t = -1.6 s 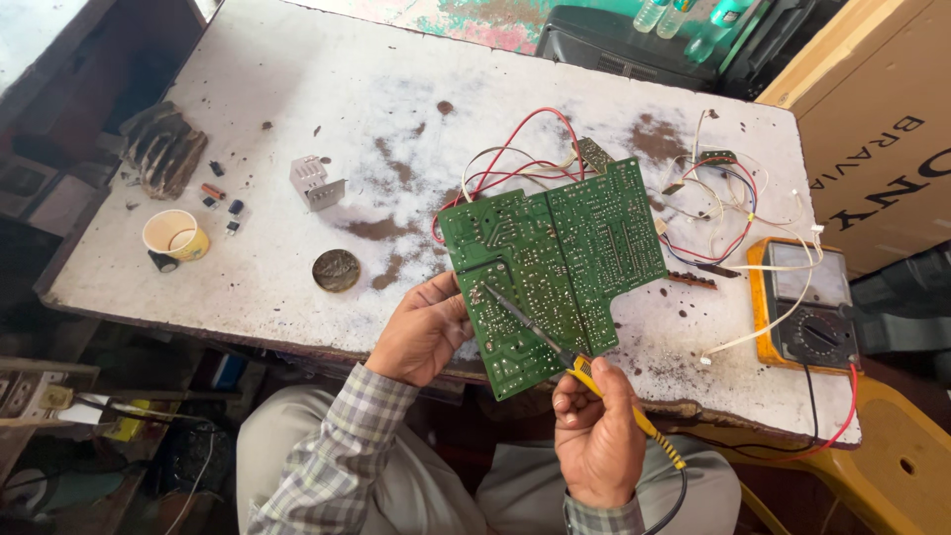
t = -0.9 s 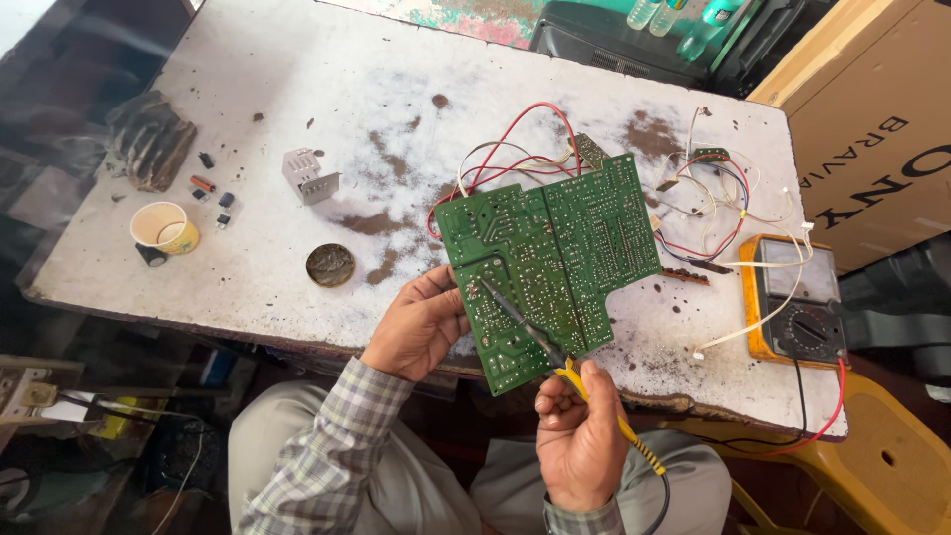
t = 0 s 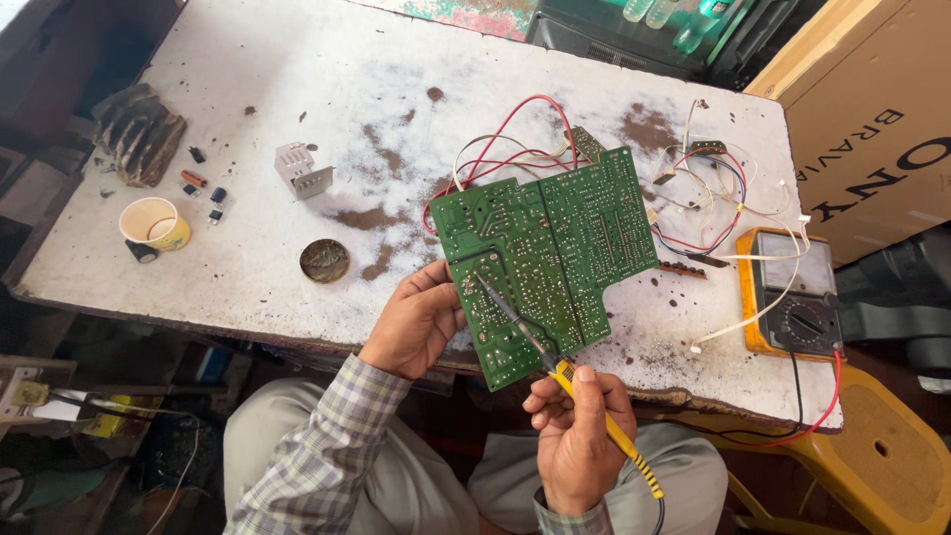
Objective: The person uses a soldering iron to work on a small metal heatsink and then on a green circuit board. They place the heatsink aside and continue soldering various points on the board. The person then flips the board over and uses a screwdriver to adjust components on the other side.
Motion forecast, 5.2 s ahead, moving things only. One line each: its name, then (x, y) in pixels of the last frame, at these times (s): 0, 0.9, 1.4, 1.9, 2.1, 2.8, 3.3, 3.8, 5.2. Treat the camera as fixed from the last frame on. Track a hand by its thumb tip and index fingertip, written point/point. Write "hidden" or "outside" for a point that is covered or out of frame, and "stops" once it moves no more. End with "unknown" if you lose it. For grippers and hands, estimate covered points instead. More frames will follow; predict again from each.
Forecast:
green and brown circuit board with wires: (542, 257) (505, 253) (537, 257) (539, 259) (539, 261) (542, 260) (542, 260) (538, 260) (586, 245)
yellow-handled soldering iron: (569, 380) (699, 454) (648, 396) (590, 357) (586, 358) (579, 372) (577, 375) (603, 388) (445, 291)
left hand: (463, 286)/(478, 266) (428, 284)/(446, 262) (452, 274)/(474, 254) (460, 267)/(480, 255) (463, 259)/(482, 254) (468, 257)/(492, 249) (467, 256)/(491, 250) (463, 250)/(488, 248) (485, 287)/(500, 282)
right hand: (592, 374)/(575, 380) (726, 457)/(703, 454) (682, 398)/(664, 396) (615, 350)/(598, 353) (612, 349)/(593, 351) (607, 368)/(586, 371) (605, 368)/(584, 377) (636, 386)/(613, 392) (423, 270)/(434, 281)

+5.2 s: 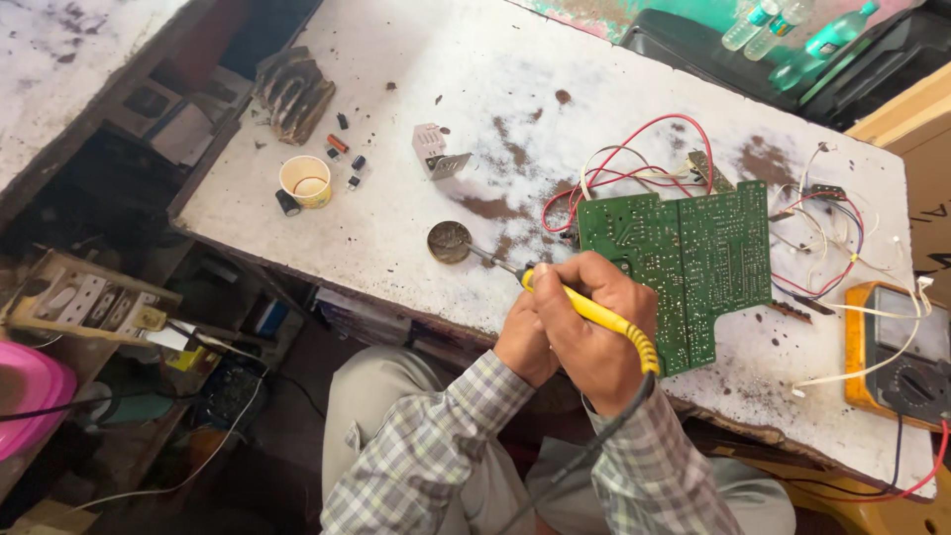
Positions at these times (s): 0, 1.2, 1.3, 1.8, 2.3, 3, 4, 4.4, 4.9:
green and brown circuit board with wires: (676, 267) (645, 275) stops
yellow-handled soldering iron: (557, 291) (681, 394) (678, 395) (676, 395) (673, 397) (670, 406) (662, 405) (662, 404) (668, 399)
left hand: (562, 292)/(579, 289) (544, 273)/(578, 272) (544, 274)/(577, 273) (543, 273)/(573, 275) (546, 275)/(578, 273) (547, 275)/(578, 274) (540, 274)/(563, 275) stops
right hand: (540, 267)/(545, 280) (708, 393)/(688, 397) (701, 390)/(680, 394) (693, 390)/(678, 391) (688, 388)/(679, 385) (675, 391)/(679, 378) (680, 400)/(669, 397) (674, 397)/(666, 393) (690, 390)/(671, 397)

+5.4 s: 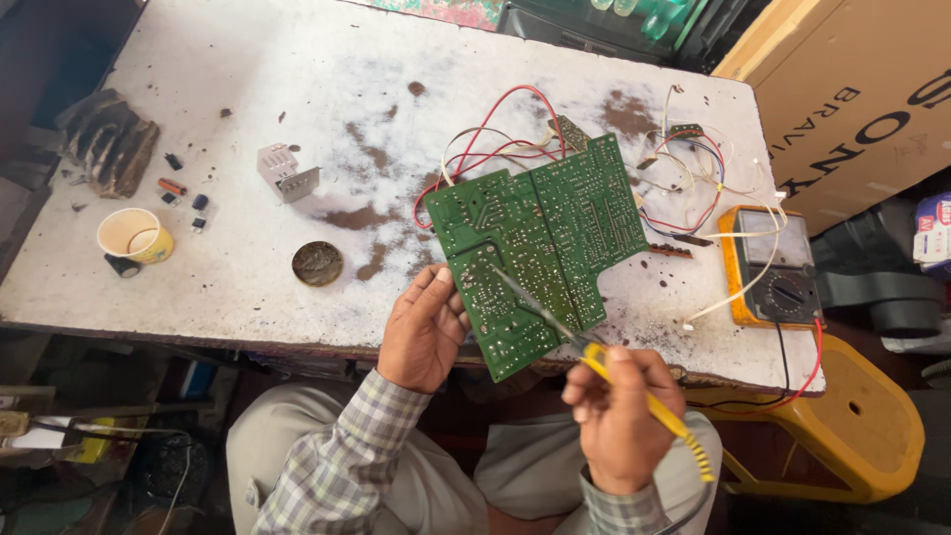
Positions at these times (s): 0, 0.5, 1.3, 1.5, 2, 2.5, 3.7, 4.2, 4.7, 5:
green and brown circuit board with wires: (535, 248) (506, 242) (568, 231) (573, 233) (558, 245) (548, 248) (542, 251) (541, 250) (536, 250) (531, 251)
yellow-handled soldering iron: (600, 363) (694, 425) (445, 303) (424, 288) (549, 324) (599, 356) (600, 356) (600, 357) (613, 344) (595, 340)
left hand: (439, 273)/(459, 269) (418, 272)/(438, 263) (465, 276)/(477, 271) (465, 280)/(482, 278) (468, 284)/(480, 275) (456, 278)/(469, 269) (453, 279)/(468, 268) (452, 279)/(468, 267) stops
right hand: (627, 357)/(613, 364) (715, 420)/(693, 426) (428, 288)/(437, 289) (401, 273)/(416, 278) (547, 297)/(538, 308) (616, 342)/(605, 351) (613, 338)/(602, 348) (614, 340)/(603, 348) (637, 333)/(621, 343) (617, 329)/(604, 337)

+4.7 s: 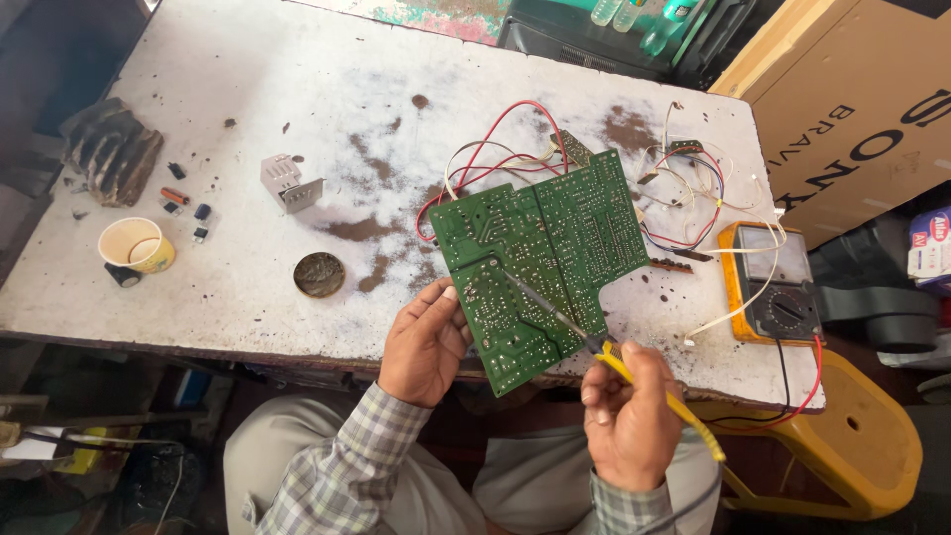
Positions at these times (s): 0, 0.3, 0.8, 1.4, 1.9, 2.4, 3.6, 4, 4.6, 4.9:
yellow-handled soldering iron: (614, 358) (595, 353) (585, 358) (580, 364) (579, 362) (590, 368) (586, 366) (613, 377) (691, 421) (709, 424)
left hand: (447, 293)/(469, 278) (446, 291)/(466, 272) (455, 276)/(477, 267) (444, 275)/(470, 265) (423, 255)/(469, 260) (429, 257)/(464, 269) (426, 253)/(472, 257) (425, 254)/(470, 258) (422, 245)/(469, 247) (420, 260)/(459, 257)
right hand: (637, 347)/(621, 356) (617, 342)/(604, 350) (606, 346)/(594, 355) (604, 352)/(593, 361) (606, 349)/(594, 359) (612, 353)/(601, 368) (613, 351)/(599, 358) (643, 367)/(626, 379) (718, 421)/(697, 432) (740, 424)/(713, 433)

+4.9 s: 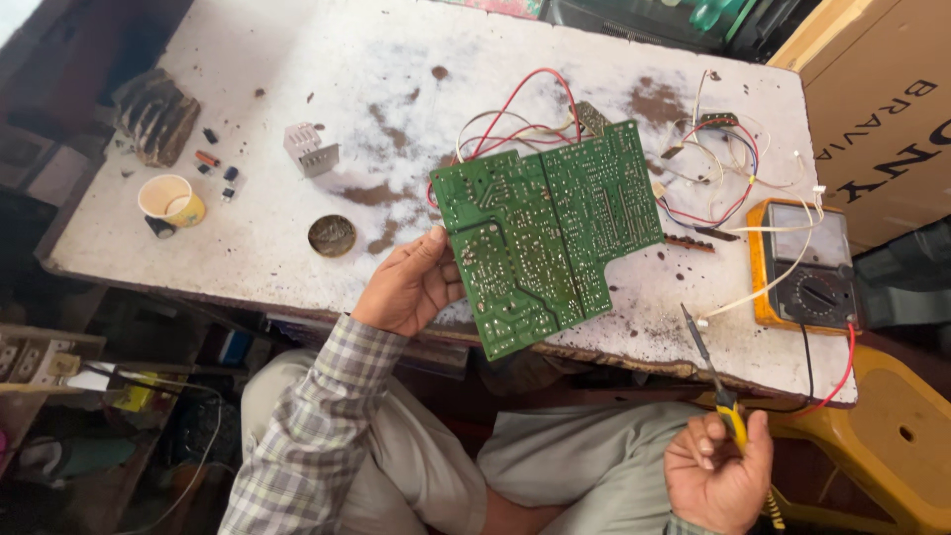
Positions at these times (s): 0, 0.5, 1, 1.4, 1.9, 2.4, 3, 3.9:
green and brown circuit board with wires: (544, 232) (548, 229) (547, 229) (548, 234) (545, 244) (550, 198) (593, 196) (528, 224)
yellow-handled soldering iron: (733, 418) (763, 429) (731, 416) (708, 404) (705, 400) (751, 395) (842, 453) (766, 466)
left hand: (435, 231)/(475, 230) (459, 257)/(480, 250) (467, 261)/(491, 245) (468, 264)/(494, 247) (456, 249)/(489, 237) (530, 217)/(531, 180) (627, 280)/(607, 168) (543, 346)/(550, 255)
right hand: (767, 420)/(736, 426) (807, 438)/(775, 429) (755, 436)/(741, 422) (733, 418)/(708, 404) (730, 403)/(708, 389) (793, 413)/(762, 391) (892, 480)/(843, 457) (806, 480)/(777, 463)

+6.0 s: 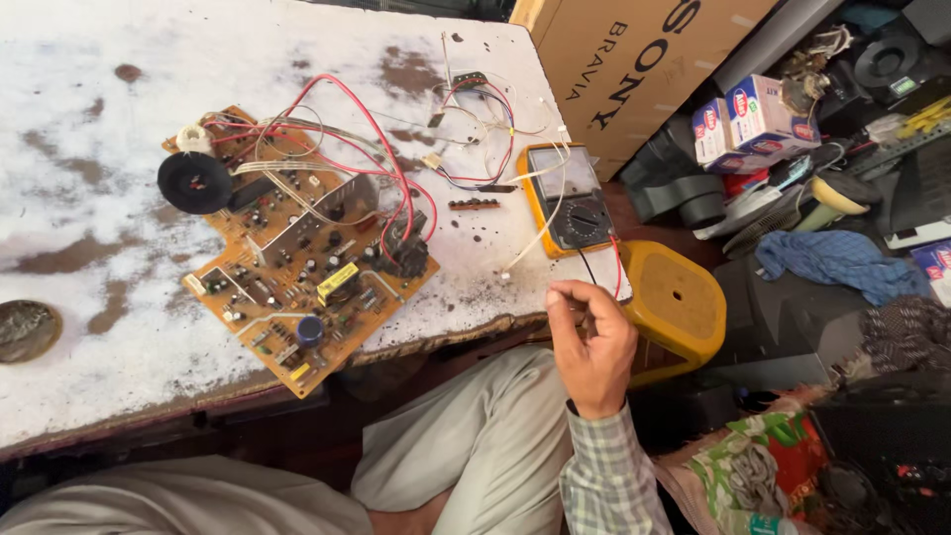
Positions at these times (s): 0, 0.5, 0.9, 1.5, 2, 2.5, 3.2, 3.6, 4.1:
tool drawer: hidden hidden hidden (281, 382) (286, 380) (279, 386) (256, 401) (256, 397) hidden
thin orange screwdriver: hidden hidden hidden hidden hidden hidden hidden (455, 387) (418, 398)
right hand: (553, 294)/(556, 285) (416, 440)/(416, 428) (262, 345)/(281, 329) (338, 405)/(313, 389) (344, 324)/(345, 314) (302, 320)/(312, 313) (345, 371)/(359, 368) (483, 360)/(479, 360) (423, 417)/(405, 400)

